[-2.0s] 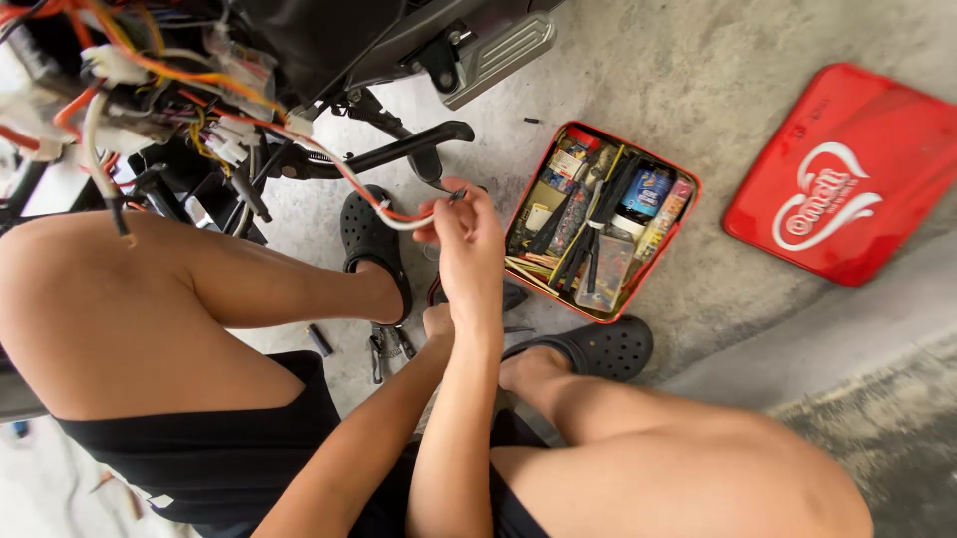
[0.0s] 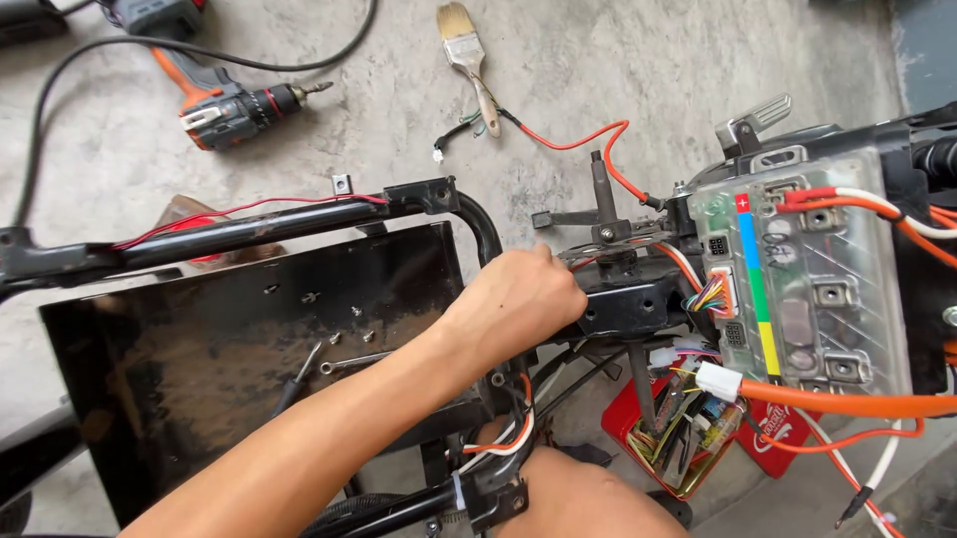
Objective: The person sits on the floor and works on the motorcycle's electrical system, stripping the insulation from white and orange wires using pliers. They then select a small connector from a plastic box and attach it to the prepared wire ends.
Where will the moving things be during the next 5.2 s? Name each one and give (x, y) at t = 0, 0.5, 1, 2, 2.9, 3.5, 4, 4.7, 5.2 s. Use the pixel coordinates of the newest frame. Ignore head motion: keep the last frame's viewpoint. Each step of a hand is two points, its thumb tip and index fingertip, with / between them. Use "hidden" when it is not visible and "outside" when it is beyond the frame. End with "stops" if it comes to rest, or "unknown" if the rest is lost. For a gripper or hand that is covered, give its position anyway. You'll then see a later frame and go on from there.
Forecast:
orange and white wire pair: (680, 263) (663, 250) (669, 258) (784, 457) (697, 302) (788, 428) (721, 463) (667, 395) (628, 451)
left hand: (545, 306)/(543, 302) (522, 291)/(545, 270) (517, 294)/(537, 280) (519, 311)/(525, 290) (504, 298)/(510, 275) (533, 314)/(534, 305) (525, 319)/(527, 312) (638, 335)/(652, 322) (625, 320)/(616, 295)

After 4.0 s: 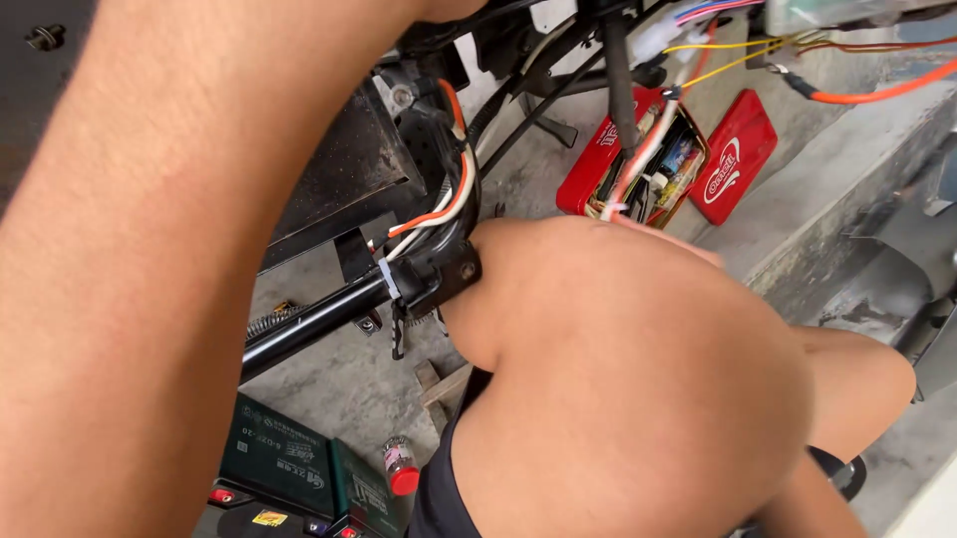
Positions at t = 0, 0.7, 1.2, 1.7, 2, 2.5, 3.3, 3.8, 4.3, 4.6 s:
orange and white wire pair: (646, 149) (589, 113) (560, 178) (531, 139) (529, 126) (475, 110) (554, 123) (627, 82) (641, 59) (638, 53)
left hand: (417, 47)/(418, 40) (540, 21)/(553, 6) (530, 33)/(518, 17) (536, 65)/(524, 56) (528, 67)/(525, 57) (441, 69)/(462, 52) outside (425, 27)/outside (457, 35)/(440, 40) (440, 21)/(439, 43)
right hand: (630, 264)/(629, 226) (595, 271)/(594, 240) (671, 319)/(614, 189) (567, 91)/(567, 63) (566, 87)/(549, 82) (554, 86)/(554, 80) (573, 220)/(554, 257) (731, 203)/(725, 255) (758, 211)/(753, 254) (766, 206)/(764, 248)

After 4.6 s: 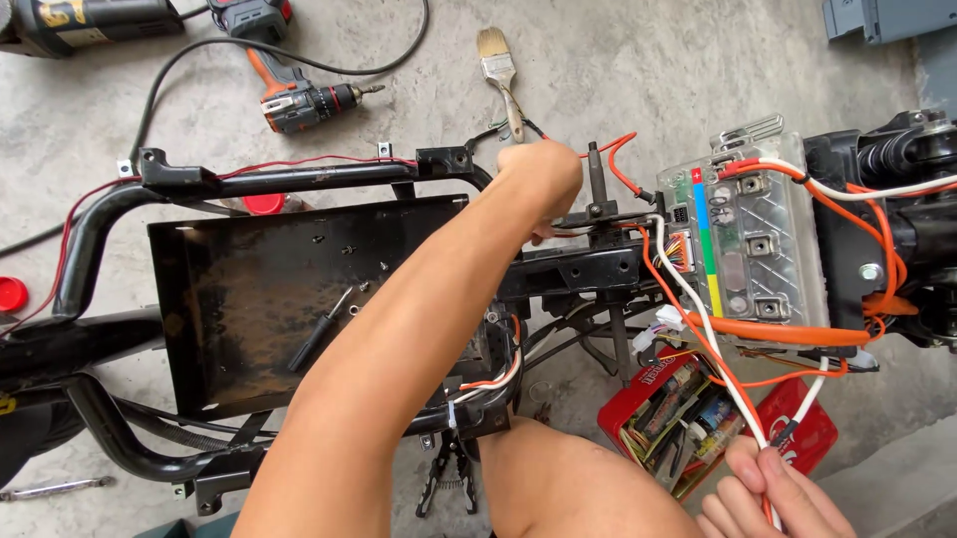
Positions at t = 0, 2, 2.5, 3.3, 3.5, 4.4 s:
orange and white wire pair: (680, 296) (665, 237) (673, 386) (663, 451) outside outside
left hand: (543, 226)/(538, 238) outside (700, 335)/(691, 277) unknown
right hand: (770, 454)/(764, 493) (691, 406)/(649, 421) (743, 532)/(708, 529) outside outside outside

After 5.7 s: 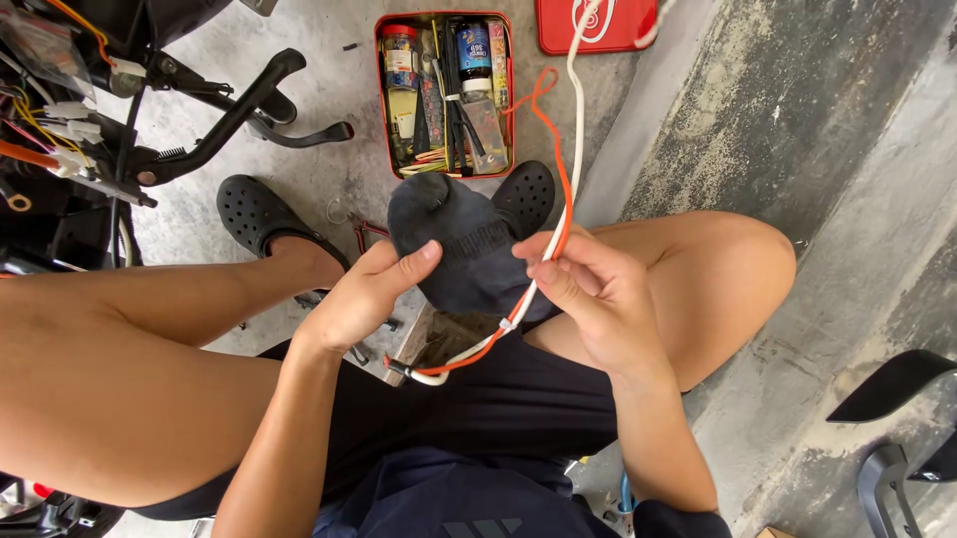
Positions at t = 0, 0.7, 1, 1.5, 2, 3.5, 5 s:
orange and white wire pair: (568, 209) (547, 218) (537, 214) (561, 211) (680, 175) (683, 182) (554, 145)
dark grey cloth: (461, 251) (506, 319) (519, 322) (493, 289) (345, 216) (335, 179) (335, 179)
red and black handled cutting pliers: (366, 232) (366, 232) (366, 232) (366, 232) (366, 232) (504, 218) (422, 215)
left hand: (433, 249)/(456, 266) (487, 356)/(480, 354) (498, 353)/(491, 350) (467, 285)/(478, 286) (350, 217)/(331, 225) (515, 237)/(477, 226) (432, 240)/(424, 194)
right hand: (539, 272)/(525, 249) (531, 244)/(520, 231) (524, 230)/(511, 220) (541, 247)/(528, 230) (631, 202)/(637, 194) (569, 181)/(588, 174) (484, 201)/(492, 193)

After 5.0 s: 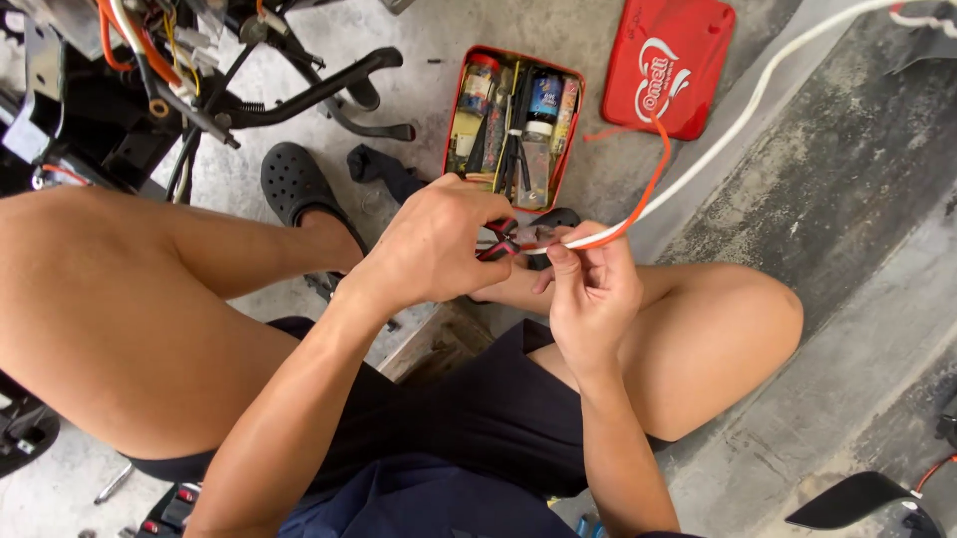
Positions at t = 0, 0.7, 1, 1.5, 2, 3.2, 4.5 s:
orange and white wire pair: (636, 214) (606, 182) (605, 180) (633, 193) (566, 201) (545, 140) (616, 197)
dark grey cloth: (386, 170) (386, 170) (386, 170) (460, 194) (532, 307) (529, 255) (628, 105)
red and black handled cutting pliers: (502, 241) (387, 233) (391, 244) (398, 266) (410, 299) stops
left hand: (501, 265)/(506, 223) (399, 240)/(384, 244) (408, 229)/(395, 204) (434, 194)/(440, 183) (503, 274)/(523, 281) (520, 262)/(548, 249) (629, 94)/(639, 91)
right hand: (557, 244)/(566, 238) (574, 222)/(575, 207) (601, 238)/(604, 207) (622, 248)/(606, 218) (565, 259)/(553, 227) (542, 200)/(549, 161) (615, 324)/(600, 338)

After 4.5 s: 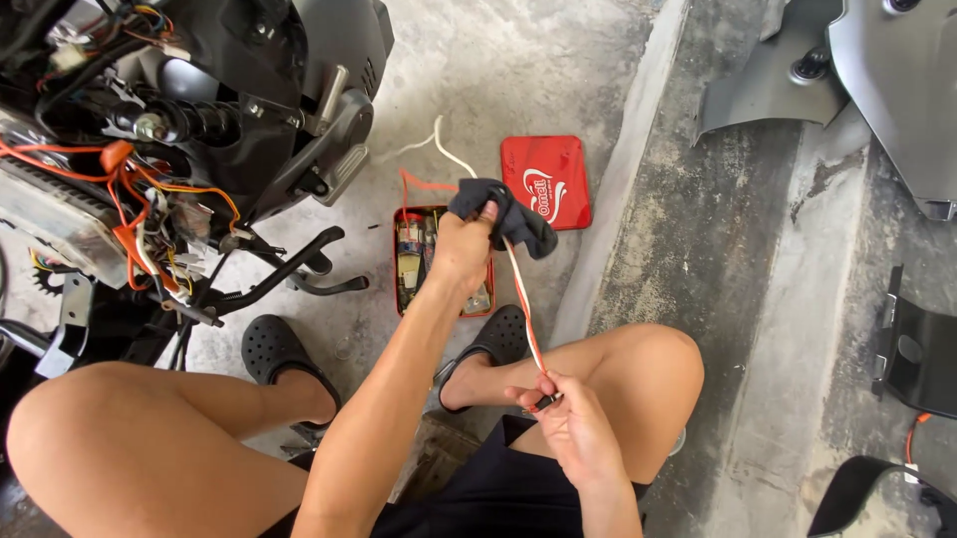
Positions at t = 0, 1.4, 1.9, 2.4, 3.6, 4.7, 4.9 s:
orange and white wire pair: (516, 276) (489, 264) (491, 273) (551, 324) (445, 391) (503, 339) (515, 330)
dark grey cloth: (505, 212) (461, 155) (448, 135) (474, 155) (594, 377) (533, 334) (513, 333)
left hand: (500, 206)/(507, 201) (452, 148)/(458, 148) (440, 134)/(451, 138) (449, 163)/(468, 131) (563, 396)/(593, 371) (525, 355)/(524, 354) (503, 355)/(507, 331)
right hand: (551, 375)/(543, 391) (507, 325)/(513, 331) (533, 385)/(534, 388) (672, 476)/(676, 461) (635, 343)/(656, 325) (515, 360)/(493, 361) (483, 379)/(466, 392)

